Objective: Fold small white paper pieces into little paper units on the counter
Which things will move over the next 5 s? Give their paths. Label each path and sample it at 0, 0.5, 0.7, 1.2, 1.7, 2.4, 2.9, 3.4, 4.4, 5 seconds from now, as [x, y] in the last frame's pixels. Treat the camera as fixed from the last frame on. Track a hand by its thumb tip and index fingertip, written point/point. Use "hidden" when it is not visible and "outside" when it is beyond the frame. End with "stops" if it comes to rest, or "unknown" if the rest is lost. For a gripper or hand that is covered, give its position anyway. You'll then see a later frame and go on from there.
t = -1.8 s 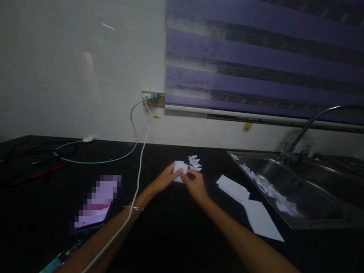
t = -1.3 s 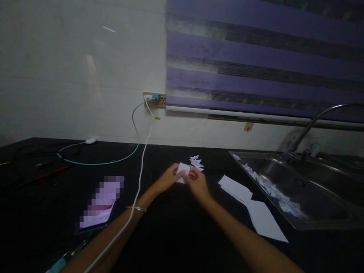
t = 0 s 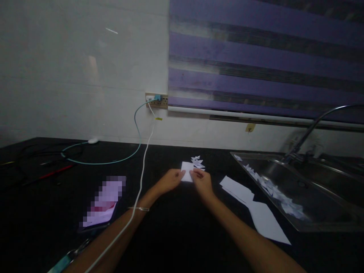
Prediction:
small white folded paper: [187, 171] [189, 169] [187, 171] [181, 175] [181, 177] [185, 172] [184, 173] [185, 171] [186, 175] [188, 176]
left hand: [186, 171]/[181, 181] [186, 171]/[181, 184] [186, 170]/[182, 181] [183, 166]/[182, 179] [180, 162]/[181, 176] [186, 171]/[184, 179] [182, 165]/[182, 177] [183, 170]/[184, 168] [182, 171]/[184, 170] [187, 173]/[184, 181]
right hand: [190, 171]/[189, 172] [191, 169]/[190, 171] [189, 171]/[189, 173] [184, 174]/[185, 179] [184, 175]/[185, 179] [188, 172]/[189, 176] [187, 172]/[188, 176] [189, 171]/[188, 173] [193, 171]/[189, 167] [194, 169]/[190, 165]

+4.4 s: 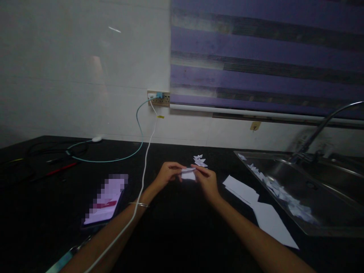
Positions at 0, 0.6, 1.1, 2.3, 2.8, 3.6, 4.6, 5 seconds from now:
left hand: [184, 169]/[186, 169] [189, 172]/[186, 180] [189, 172]/[186, 179] [188, 173]/[183, 185] [187, 170]/[183, 183] [187, 173]/[185, 182] [187, 171]/[184, 181] [188, 176]/[185, 184]
right hand: [195, 170]/[191, 166] [196, 168]/[192, 164] [191, 172]/[191, 177] [192, 170]/[191, 177] [187, 178]/[190, 163] [191, 173]/[190, 176] [188, 179]/[188, 174] [191, 175]/[191, 177]

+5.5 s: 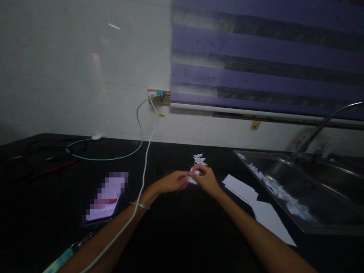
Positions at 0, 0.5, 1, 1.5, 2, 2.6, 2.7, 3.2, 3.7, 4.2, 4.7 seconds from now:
left hand: [191, 179]/[193, 183] [192, 177]/[187, 185] [190, 174]/[185, 182] [190, 170]/[185, 179] [187, 166]/[183, 180] [189, 172]/[184, 180] stops
right hand: [190, 173]/[192, 174] [190, 171]/[193, 173] [190, 174]/[195, 166] [192, 172]/[192, 169] [194, 178]/[188, 171] [192, 170]/[193, 169] [192, 170]/[192, 169] [191, 171]/[192, 168] [191, 177]/[185, 175] [191, 179]/[186, 179] [190, 179]/[185, 175]

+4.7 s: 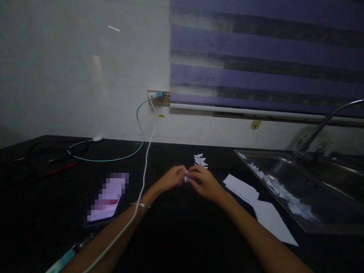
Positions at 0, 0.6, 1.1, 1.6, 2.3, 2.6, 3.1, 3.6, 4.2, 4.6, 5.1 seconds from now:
small white folded paper: [187, 177] [190, 178] [187, 177] [189, 177] [186, 183] [188, 182] [192, 177] [188, 170] [186, 168] [185, 166] [184, 166]
right hand: [190, 179]/[185, 176] [189, 174]/[191, 182] [188, 175]/[187, 174] [187, 177]/[188, 177] [188, 178]/[189, 181] [191, 175]/[193, 176] [193, 171]/[200, 166] [193, 171]/[191, 167] [192, 175]/[188, 165] [190, 177]/[187, 164] [187, 183]/[187, 164]

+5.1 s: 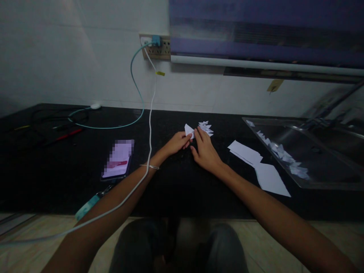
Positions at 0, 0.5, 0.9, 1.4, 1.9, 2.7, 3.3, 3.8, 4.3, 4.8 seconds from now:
small white folded paper: [189, 131] [189, 131] [189, 132] [193, 135] [193, 136] [194, 134] [197, 133] [195, 132] [194, 134] [192, 139]
left hand: [194, 134]/[190, 144] [193, 135]/[189, 145] [194, 132]/[188, 145] [195, 136]/[189, 148] [193, 133]/[187, 142] [195, 133]/[194, 135] [193, 132]/[194, 131] [195, 133]/[195, 137] [195, 129]/[194, 135] [190, 135]/[191, 137]
right hand: [192, 147]/[193, 129] [194, 149]/[189, 135] [194, 148]/[188, 136] [194, 139]/[195, 143] [198, 137]/[197, 138] [200, 134]/[201, 135] [200, 136]/[204, 134] [200, 135]/[201, 135] [198, 136]/[199, 135] [196, 141]/[196, 138]

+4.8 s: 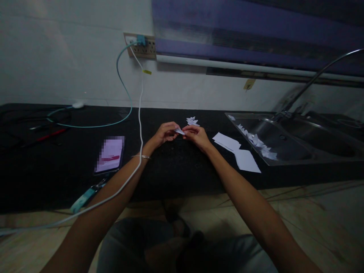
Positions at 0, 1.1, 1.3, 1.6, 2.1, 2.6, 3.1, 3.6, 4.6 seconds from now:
small white folded paper: [180, 131] [179, 128] [178, 126] [177, 126] [182, 124] [182, 123] [183, 124] [180, 130] [184, 131]
left hand: [178, 127]/[179, 130] [184, 134]/[181, 136] [183, 131]/[179, 135] [182, 129]/[180, 133] [185, 128]/[183, 131] [182, 120]/[184, 124] [178, 118]/[181, 122] [180, 124]/[182, 128] [184, 125]/[185, 129]
right hand: [184, 132]/[184, 130] [186, 132]/[192, 130] [186, 129]/[190, 129] [186, 129]/[185, 129] stops

